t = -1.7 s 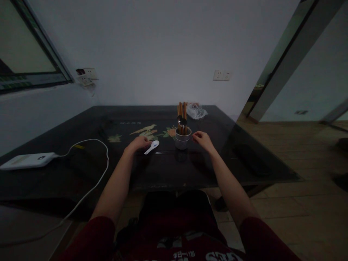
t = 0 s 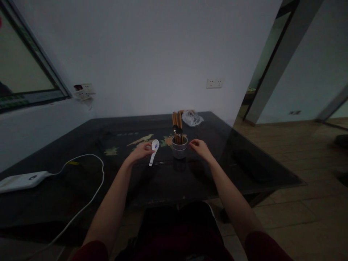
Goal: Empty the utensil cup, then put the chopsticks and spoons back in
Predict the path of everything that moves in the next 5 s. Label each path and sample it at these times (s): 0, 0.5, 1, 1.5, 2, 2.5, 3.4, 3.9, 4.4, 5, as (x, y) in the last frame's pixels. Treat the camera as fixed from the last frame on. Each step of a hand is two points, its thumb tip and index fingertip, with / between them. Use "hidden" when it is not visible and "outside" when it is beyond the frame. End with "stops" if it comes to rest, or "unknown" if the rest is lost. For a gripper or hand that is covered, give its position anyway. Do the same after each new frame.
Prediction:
white ceramic spoon: (154, 150) (177, 125) (182, 140) (181, 142) (182, 141) (182, 141) (185, 141) (193, 139) (207, 137) (207, 137)
utensil cup with chopsticks and spoons: (179, 148) (179, 148) (179, 148) (179, 148) (179, 148) (179, 148) (182, 145) (189, 146) (202, 143) (202, 144)
left hand: (156, 152)/(154, 149) (177, 125)/(177, 125) (180, 140)/(179, 139) (181, 139)/(178, 140) (180, 138)/(178, 138) (167, 147)/(164, 142) (174, 152)/(173, 147) (174, 152)/(173, 147) stops
right hand: (189, 144)/(189, 145) (188, 145)/(187, 143) (188, 146)/(187, 143) (186, 149)/(185, 144) (186, 149)/(186, 143) (185, 152)/(186, 142) (177, 151)/(184, 140) (186, 147)/(192, 138) (199, 144)/(205, 137) (199, 145)/(206, 136)

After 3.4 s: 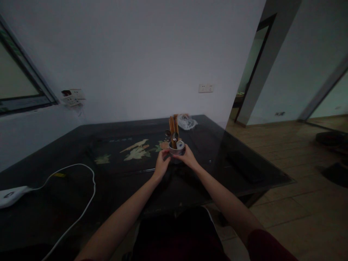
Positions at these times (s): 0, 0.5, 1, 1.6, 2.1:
white ceramic spoon: (181, 146) (188, 143) (202, 140) stops
utensil cup with chopsticks and spoons: (177, 150) (184, 150) (197, 147) stops
right hand: (173, 156)/(179, 144) (181, 152)/(187, 142) (194, 148)/(200, 140) (194, 149)/(200, 140) unknown

